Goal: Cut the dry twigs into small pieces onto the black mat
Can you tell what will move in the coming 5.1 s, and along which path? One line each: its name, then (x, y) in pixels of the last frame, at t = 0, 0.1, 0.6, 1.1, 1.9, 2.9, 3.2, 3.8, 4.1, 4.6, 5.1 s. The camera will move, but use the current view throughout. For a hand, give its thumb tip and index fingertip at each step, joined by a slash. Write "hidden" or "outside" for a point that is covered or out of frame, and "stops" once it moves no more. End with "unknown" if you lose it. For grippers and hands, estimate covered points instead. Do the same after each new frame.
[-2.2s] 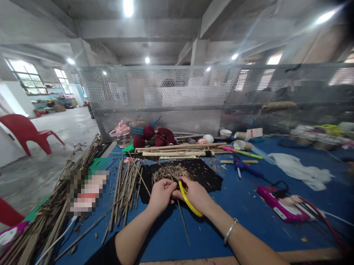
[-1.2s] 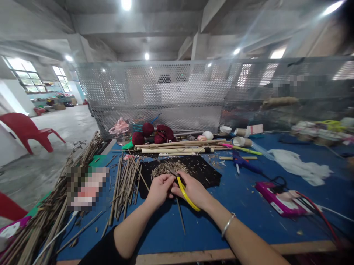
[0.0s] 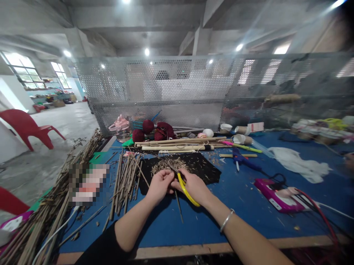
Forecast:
thin dry twig: (176, 192) (176, 192) (177, 193) (175, 191) (176, 190) (175, 186) (175, 186) (175, 184) (174, 183) (174, 186) (172, 183)

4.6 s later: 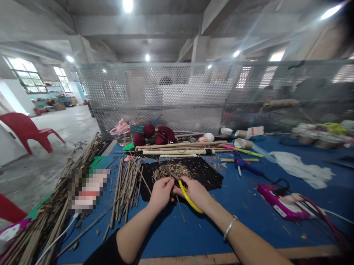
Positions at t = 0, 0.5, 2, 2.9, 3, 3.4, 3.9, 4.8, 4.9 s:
thin dry twig: (176, 192) (174, 189) (175, 186) (175, 186) (174, 186) (174, 185) (175, 184) (173, 181) (173, 181)
left hand: (177, 178)/(178, 185) (175, 177)/(176, 185) (175, 178)/(176, 182) (177, 180)/(180, 184) (177, 180)/(179, 183) (175, 178)/(175, 182) stops

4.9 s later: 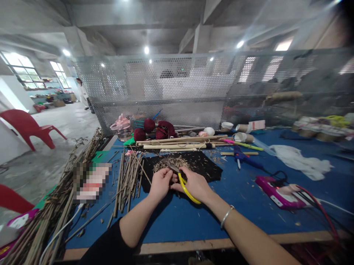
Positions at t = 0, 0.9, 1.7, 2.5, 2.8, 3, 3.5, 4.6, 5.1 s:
yellow-handled scissors: (182, 182) (182, 181) (182, 182) (187, 175) (190, 159) (182, 166) (178, 173) stops
thin dry twig: (173, 174) (174, 174) (174, 173) (175, 175) (184, 144) (176, 152) (172, 158) (169, 160) (171, 161)
left hand: (175, 170)/(175, 173) (179, 173)/(179, 178) (181, 173)/(179, 181) (175, 170)/(175, 171) (170, 158)/(170, 157) (170, 163)/(170, 160) (175, 167)/(174, 163) (171, 166)/(170, 162) (173, 167)/(173, 163)
right hand: (174, 185)/(179, 173) (175, 183)/(178, 172) (174, 183)/(177, 169) (178, 175)/(180, 167) (183, 155)/(183, 151) (174, 168)/(178, 155) (170, 177)/(174, 157) (171, 171)/(174, 166) (169, 176)/(174, 159)

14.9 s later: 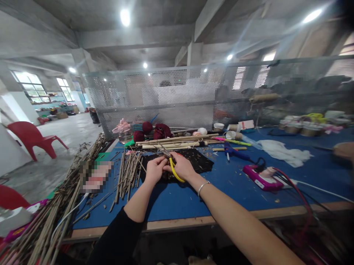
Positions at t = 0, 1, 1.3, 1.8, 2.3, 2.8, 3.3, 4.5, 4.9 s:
yellow-handled scissors: (172, 165) (173, 167) (174, 166) (176, 169) (173, 168) (179, 159) (176, 168) stops
thin dry twig: (166, 155) (164, 154) (164, 153) (164, 157) (163, 157) (166, 145) (168, 159) (165, 155) (165, 158)
left hand: (168, 160)/(170, 159) (166, 159)/(168, 157) (165, 158)/(169, 158) (164, 160)/(168, 162) (164, 160)/(168, 163) (165, 153)/(167, 153) (169, 160)/(172, 162) stops
right hand: (165, 168)/(169, 155) (166, 168)/(167, 155) (167, 169)/(168, 156) (168, 171)/(169, 160) (165, 171)/(167, 158) (171, 160)/(174, 150) (169, 175)/(171, 155) (169, 172)/(171, 159) (167, 175)/(169, 158)

